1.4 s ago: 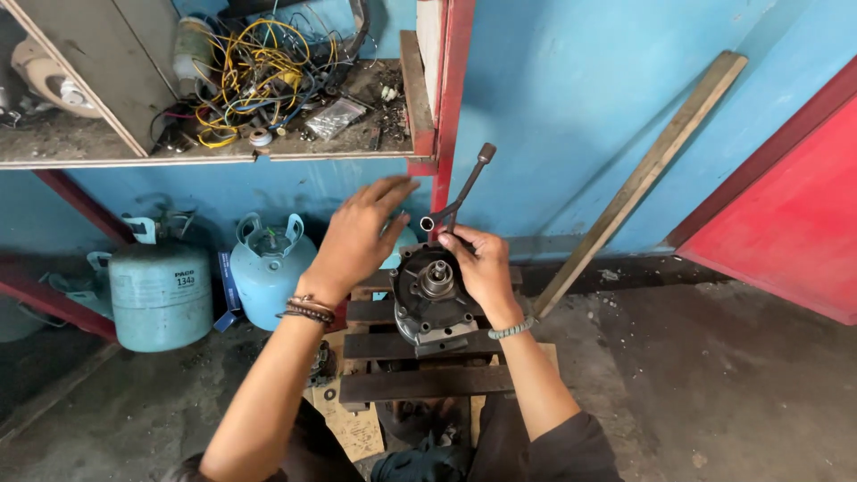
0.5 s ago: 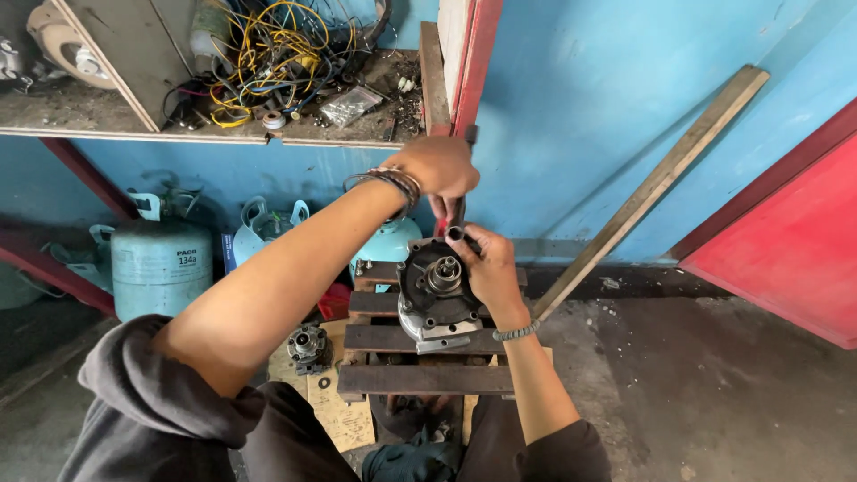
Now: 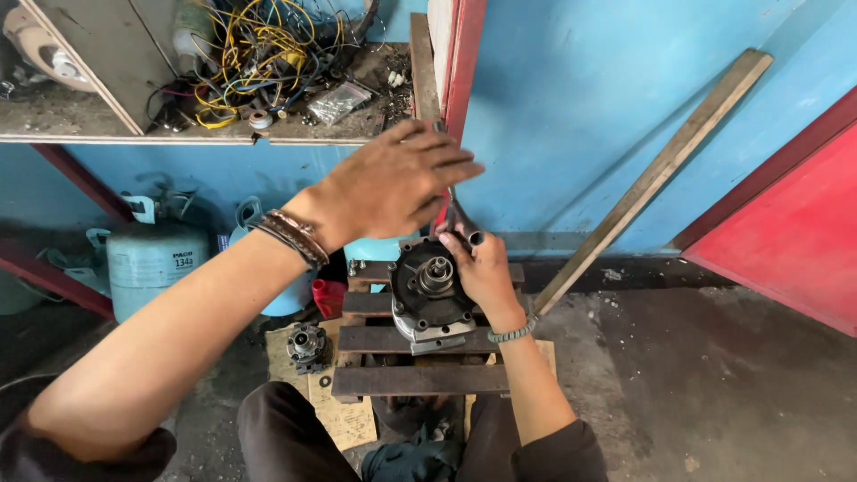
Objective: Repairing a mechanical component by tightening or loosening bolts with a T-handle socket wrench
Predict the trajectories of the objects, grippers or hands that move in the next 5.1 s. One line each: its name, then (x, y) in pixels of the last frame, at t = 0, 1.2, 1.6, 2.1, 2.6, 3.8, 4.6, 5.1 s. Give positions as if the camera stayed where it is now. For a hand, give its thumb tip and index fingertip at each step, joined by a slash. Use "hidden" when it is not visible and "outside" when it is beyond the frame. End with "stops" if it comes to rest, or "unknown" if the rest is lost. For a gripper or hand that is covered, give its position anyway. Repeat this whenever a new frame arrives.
Y-shaped metal socket wrench: (451, 208) (453, 202) (475, 191) (453, 208) (477, 208) (478, 189) (451, 209) (467, 210)
left hand: (440, 197)/(470, 172) (438, 201)/(454, 193) (476, 197)/(455, 187) (451, 170)/(433, 169) (469, 204)/(448, 194) (471, 193)/(449, 189) (437, 199)/(453, 195) (449, 205)/(435, 203)

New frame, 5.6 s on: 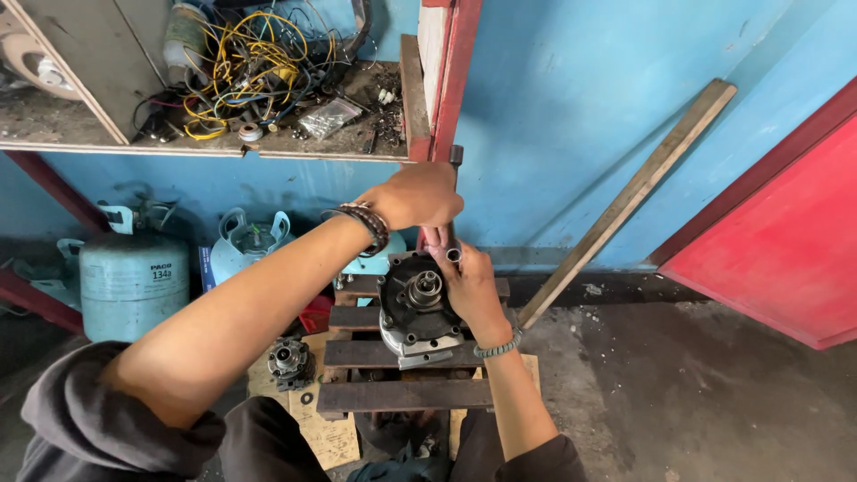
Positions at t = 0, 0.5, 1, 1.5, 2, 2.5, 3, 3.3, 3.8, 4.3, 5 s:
Y-shaped metal socket wrench: (451, 225) (454, 223) (448, 223) (453, 225) (455, 199) (446, 213) (462, 198) (449, 218) (454, 228) (447, 213) (452, 221)
left hand: (464, 205)/(443, 209) (444, 215)/(454, 212) (461, 204)/(442, 203) (452, 229)/(475, 204) (471, 198)/(468, 158) (422, 186)/(418, 121) (458, 208)/(463, 164) (440, 195)/(424, 186) (447, 228)/(444, 213) (460, 206)/(436, 212) (434, 211)/(455, 208)

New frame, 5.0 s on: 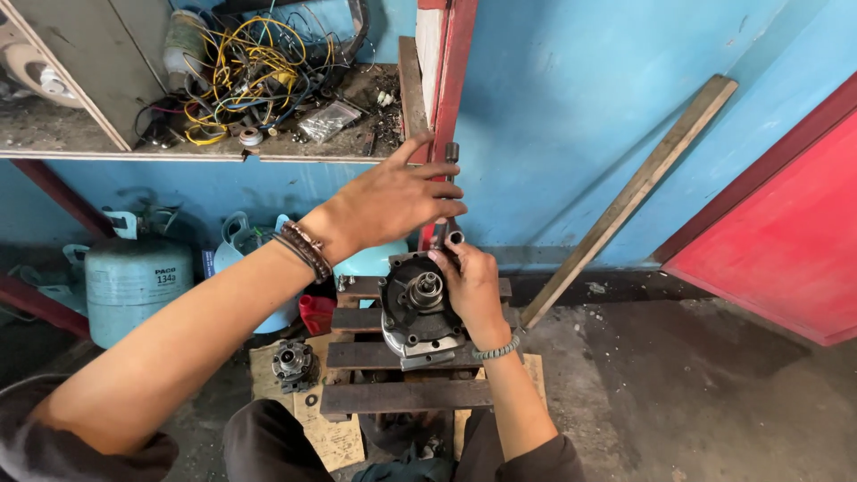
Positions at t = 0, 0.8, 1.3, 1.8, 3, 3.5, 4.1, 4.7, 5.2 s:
Y-shaped metal socket wrench: (449, 221) (447, 219) (445, 226) (469, 207) (457, 205) (454, 224) (460, 210) (457, 225) (457, 223)
left hand: (431, 211)/(451, 208) (463, 209)/(430, 165) (427, 219)/(449, 210) (454, 217)/(460, 179) (454, 209)/(455, 168) (446, 212)/(448, 201) (450, 219)/(443, 200) (448, 206)/(448, 206) (450, 216)/(455, 206)

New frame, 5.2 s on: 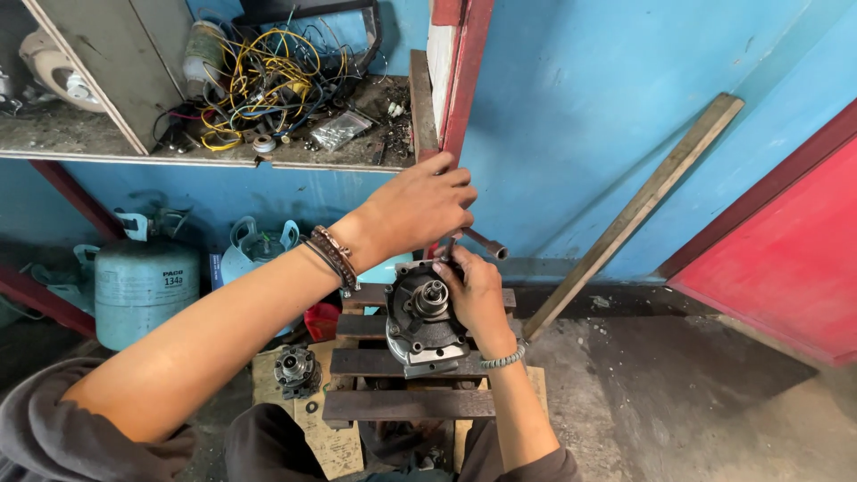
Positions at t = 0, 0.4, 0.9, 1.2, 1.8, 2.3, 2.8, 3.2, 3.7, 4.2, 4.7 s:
Y-shaped metal socket wrench: (463, 232) (450, 239) (455, 243) (463, 230) (454, 232) (459, 234) (470, 207) (444, 225) (454, 230) (449, 232) (466, 230)
left hand: (457, 225)/(462, 216) (453, 209)/(459, 160) (445, 233)/(471, 214) (454, 229)/(448, 215) (452, 209)/(447, 189) (449, 231)/(456, 220) (461, 218)/(464, 178) (446, 223)/(436, 225) (437, 213)/(488, 207) (434, 239)/(455, 229) (462, 236)/(463, 205)

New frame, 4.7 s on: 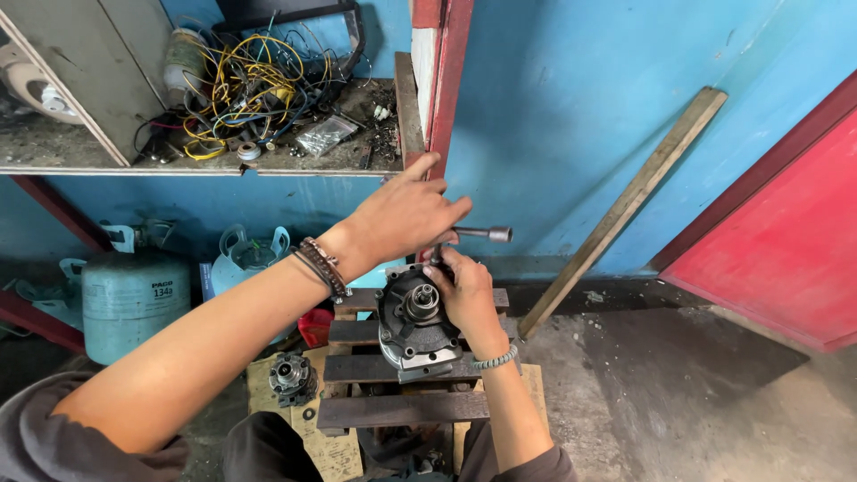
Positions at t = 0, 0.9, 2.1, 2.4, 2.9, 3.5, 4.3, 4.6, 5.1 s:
Y-shaped metal socket wrench: (454, 230) (430, 228) (460, 225) (456, 220) (455, 220) (402, 210) (301, 305) (310, 342) (323, 346)
left hand: (450, 237)/(450, 206) (438, 212)/(426, 199) (461, 232)/(434, 217) (458, 226)/(433, 215) (458, 225)/(434, 213) (400, 220)/(377, 215) (343, 321)/(328, 323) (359, 361)/(346, 342) (374, 363)/(359, 354)
right hand: (425, 274)/(428, 263) (424, 273)/(424, 258) (426, 273)/(430, 261) (425, 274)/(426, 262) (430, 266)/(432, 255) (424, 258)/(428, 249) (383, 346)/(388, 332) (373, 361)/(377, 356) (375, 365)/(379, 362)

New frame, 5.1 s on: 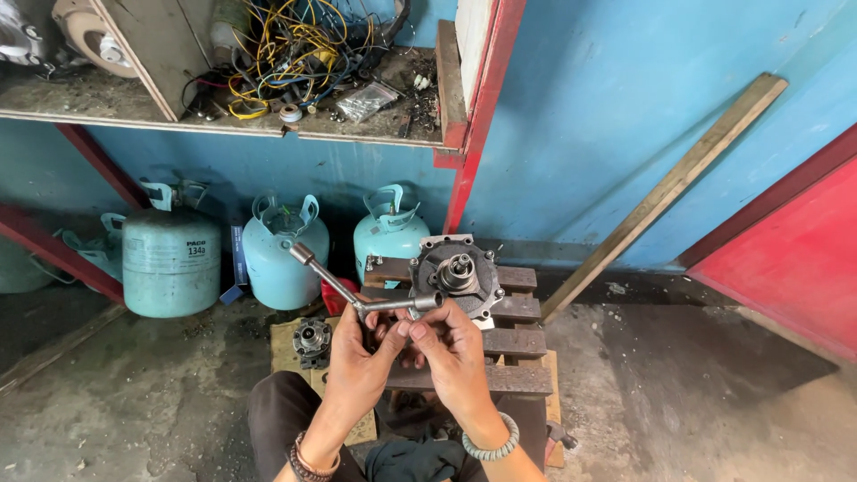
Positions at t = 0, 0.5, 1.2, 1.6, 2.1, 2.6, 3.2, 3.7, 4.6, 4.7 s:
Y-shaped metal socket wrench: (362, 307) (390, 306) (493, 269) (498, 266) (498, 266) (505, 266) (520, 261) (490, 227) (435, 220) (433, 218)
small metal bolt: hidden hidden (369, 263) (386, 254) (386, 254) (383, 259) (384, 259) hidden hidden hidden
left hand: (410, 328)/(395, 318) (408, 341)/(408, 308) (378, 266)/(379, 258) (395, 256)/(395, 251) (388, 253)/(389, 253) (393, 259)/(391, 251) (374, 241)/(380, 233) (444, 221)/(445, 176) (427, 214)/(438, 206) (424, 213)/(433, 206)
right hand: (412, 330)/(415, 328) (430, 307)/(424, 300) (546, 300)/(541, 287) (549, 294)/(546, 281) (548, 294)/(544, 281) (558, 296)/(552, 282) (572, 292)/(567, 277) (532, 245)/(524, 232) (468, 231)/(465, 219) (466, 230)/(463, 219)

